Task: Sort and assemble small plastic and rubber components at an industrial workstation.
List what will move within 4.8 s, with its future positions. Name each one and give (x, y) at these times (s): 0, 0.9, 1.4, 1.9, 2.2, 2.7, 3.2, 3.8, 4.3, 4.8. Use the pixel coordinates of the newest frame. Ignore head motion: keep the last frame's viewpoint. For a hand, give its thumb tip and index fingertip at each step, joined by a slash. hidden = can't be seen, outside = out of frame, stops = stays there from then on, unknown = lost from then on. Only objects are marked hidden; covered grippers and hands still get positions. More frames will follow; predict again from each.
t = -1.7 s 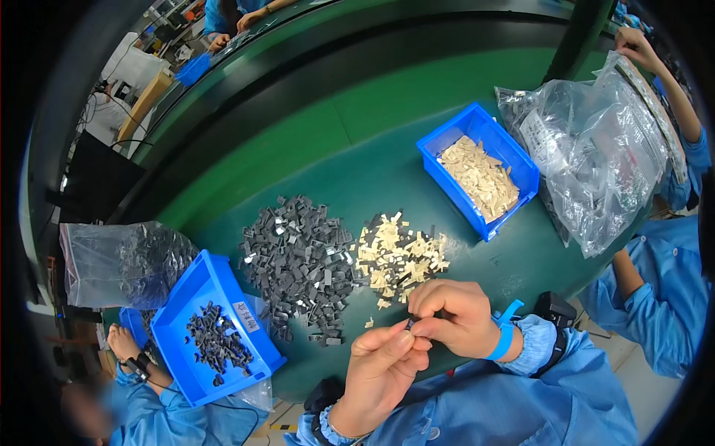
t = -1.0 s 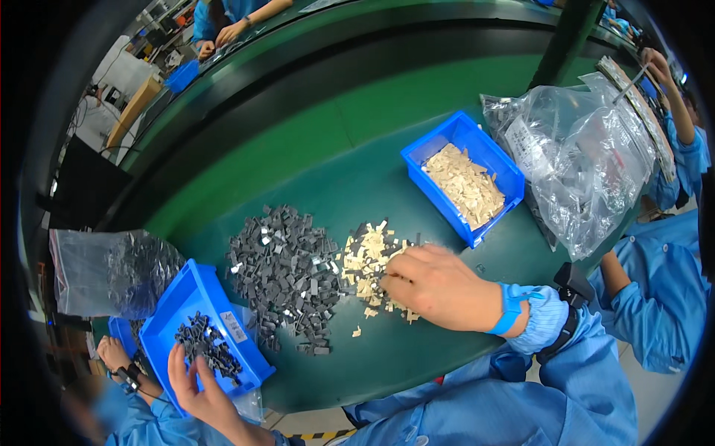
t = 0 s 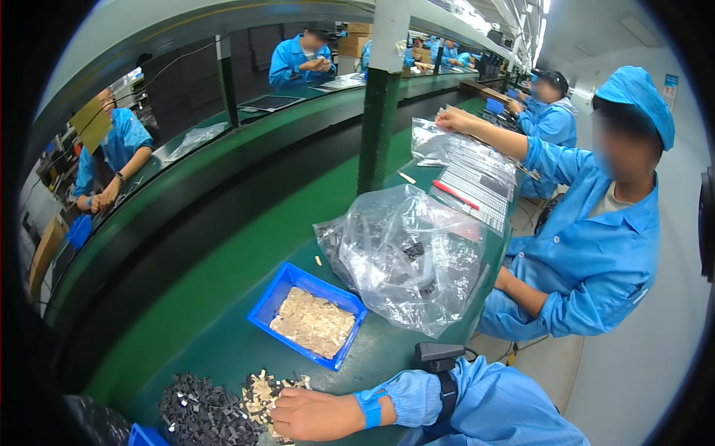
small black adhesive pad with tan backing: hidden hidden hidden hidden hidden (301, 416) outside hidden hidden outside
right hand: (294, 431)/(292, 428) (286, 433)/(286, 425) (285, 436)/(278, 430) (277, 432)/(280, 423) (280, 416)/(279, 411) (304, 414)/(309, 414) (319, 445)/(310, 442) outside/(305, 443) outside (310, 346)/(308, 342)

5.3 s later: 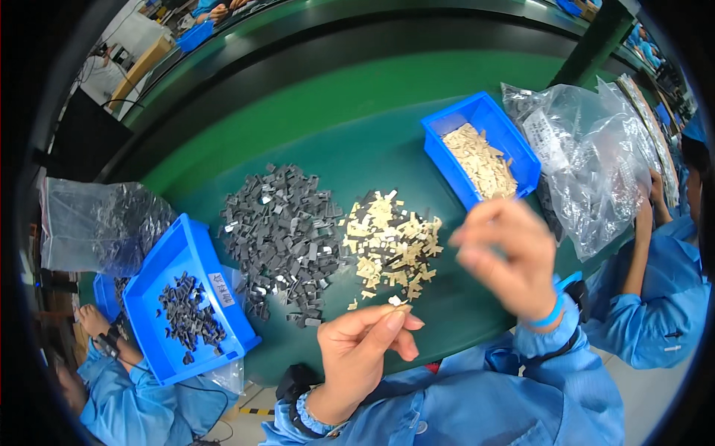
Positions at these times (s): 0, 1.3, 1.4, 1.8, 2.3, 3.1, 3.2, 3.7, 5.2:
small black adhesive pad with tan backing: (399, 303) (389, 305) (392, 305) (344, 322) (362, 332) (382, 347) (379, 336) (388, 269) (378, 289)
left hand: (397, 318)/(411, 310) (387, 318)/(385, 302) (385, 318)/(387, 301) (343, 327)/(344, 316) (360, 341)/(363, 346) (369, 356)/(377, 359) (372, 348)/(373, 343) (330, 296)/(310, 281) (362, 310)/(372, 290)
right hand: (470, 251)/(470, 234) (397, 316)/(397, 306) (399, 316)/(400, 308) (497, 204)/(500, 205) (527, 151)/(529, 149) (391, 345)/(391, 337) (388, 337)/(392, 328) (395, 279)/(398, 272) (381, 320)/(378, 285)

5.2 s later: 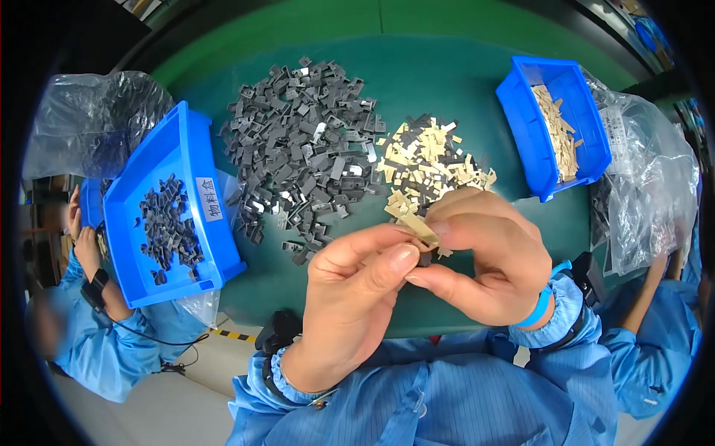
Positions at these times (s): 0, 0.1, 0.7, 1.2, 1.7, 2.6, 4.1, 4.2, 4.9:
small black adhesive pad with tan backing: (422, 236) (426, 247) (428, 220) (422, 222) (421, 223) (421, 232) hidden hidden hidden
small dark gray plastic clip: (423, 256) (422, 252) (411, 231) (413, 230) (413, 232) (416, 244) (391, 258) (394, 257) (410, 280)
left hand: (392, 260)/(411, 235) (394, 261)/(419, 223) (406, 256)/(398, 220) (408, 254)/(400, 219) (410, 256)/(403, 218) (405, 268)/(408, 232) (373, 288)/(377, 229) (377, 287)/(382, 228) (408, 292)/(410, 242)
right hand: (415, 279)/(431, 231) (418, 271)/(434, 221) (437, 243)/(440, 216) (434, 238)/(438, 229) (431, 239)/(441, 232) (434, 246)/(436, 234) (485, 244)/(485, 204) (460, 263)/(457, 220) (419, 276)/(428, 279)

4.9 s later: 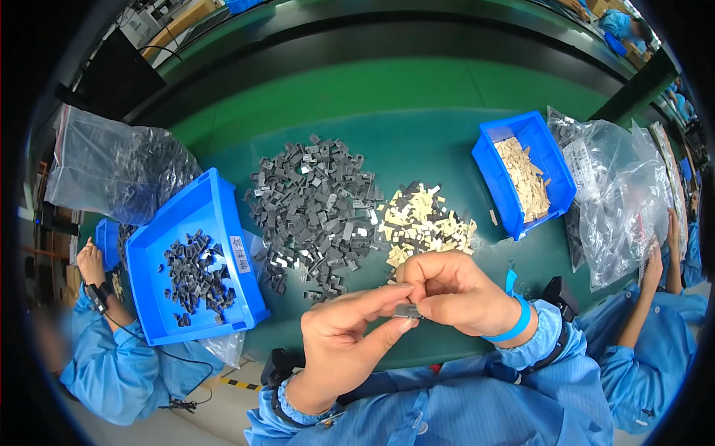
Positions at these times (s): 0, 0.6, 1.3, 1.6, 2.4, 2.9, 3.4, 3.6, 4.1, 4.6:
small dark gray plastic clip: (408, 311) (396, 301) hidden hidden hidden hidden hidden hidden hidden hidden
left hand: (407, 321)/(405, 283) (384, 319)/(393, 293) (187, 301)/(170, 274) (246, 310)/(238, 291) (313, 332)/(319, 320) (384, 319)/(388, 296) (396, 322)/(400, 290) (393, 326)/(397, 296) (391, 327)/(395, 299) (386, 310)/(393, 288)
right hand: (414, 307)/(421, 309) (402, 302)/(408, 302) (409, 295)/(402, 286) (397, 301)/(393, 294) (427, 283)/(416, 279) (506, 229)/(496, 219) (454, 267)/(444, 252) (417, 275)/(404, 258) (413, 274)/(409, 266) (433, 251)/(431, 243)

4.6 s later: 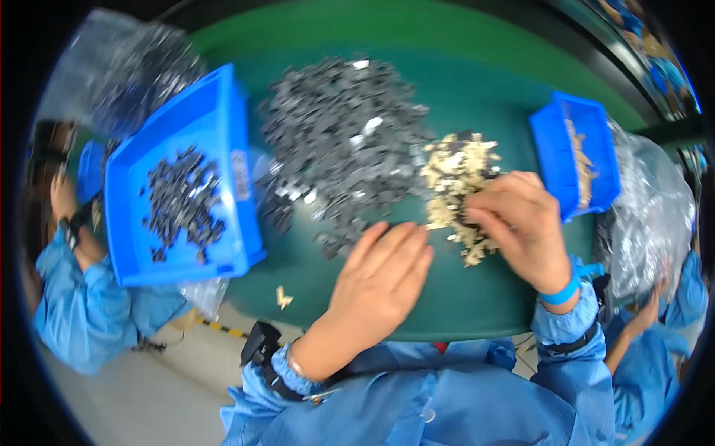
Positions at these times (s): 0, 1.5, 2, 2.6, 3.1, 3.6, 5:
small black adhesive pad with tan backing: hidden hidden hidden (444, 284) (438, 283) (405, 262) (454, 267)
left hand: (411, 271)/(426, 248) (430, 295)/(435, 270) (439, 296)/(452, 285) (437, 292)/(449, 280) (430, 293)/(442, 289) (411, 266)/(422, 274) (447, 268)/(451, 256)
right hand: (480, 213)/(480, 204) (444, 295)/(453, 276) (457, 284)/(463, 276) (461, 293)/(469, 280) (598, 174)/(604, 169) (512, 235)/(521, 222) (481, 283)/(490, 270)

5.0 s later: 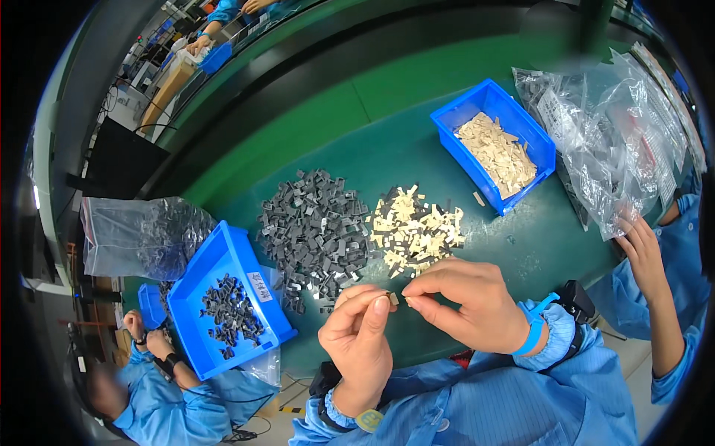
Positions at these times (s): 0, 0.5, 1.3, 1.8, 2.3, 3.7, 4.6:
small black adhesive pad with tan backing: (392, 299) (402, 296) (400, 315) (399, 327) (406, 264) (388, 322) (405, 295)
left hand: (385, 301)/(387, 292) (395, 302)/(395, 291) (360, 329)/(355, 333) (393, 342)/(396, 345) (373, 324)/(342, 303) (376, 319)/(393, 293) (386, 327)/(397, 302)
right hand: (417, 303)/(414, 292) (411, 303)/(411, 292) (520, 141)/(519, 136) (412, 324)/(412, 318) (412, 276)/(416, 273) (400, 331)/(393, 317) (417, 330)/(408, 300)

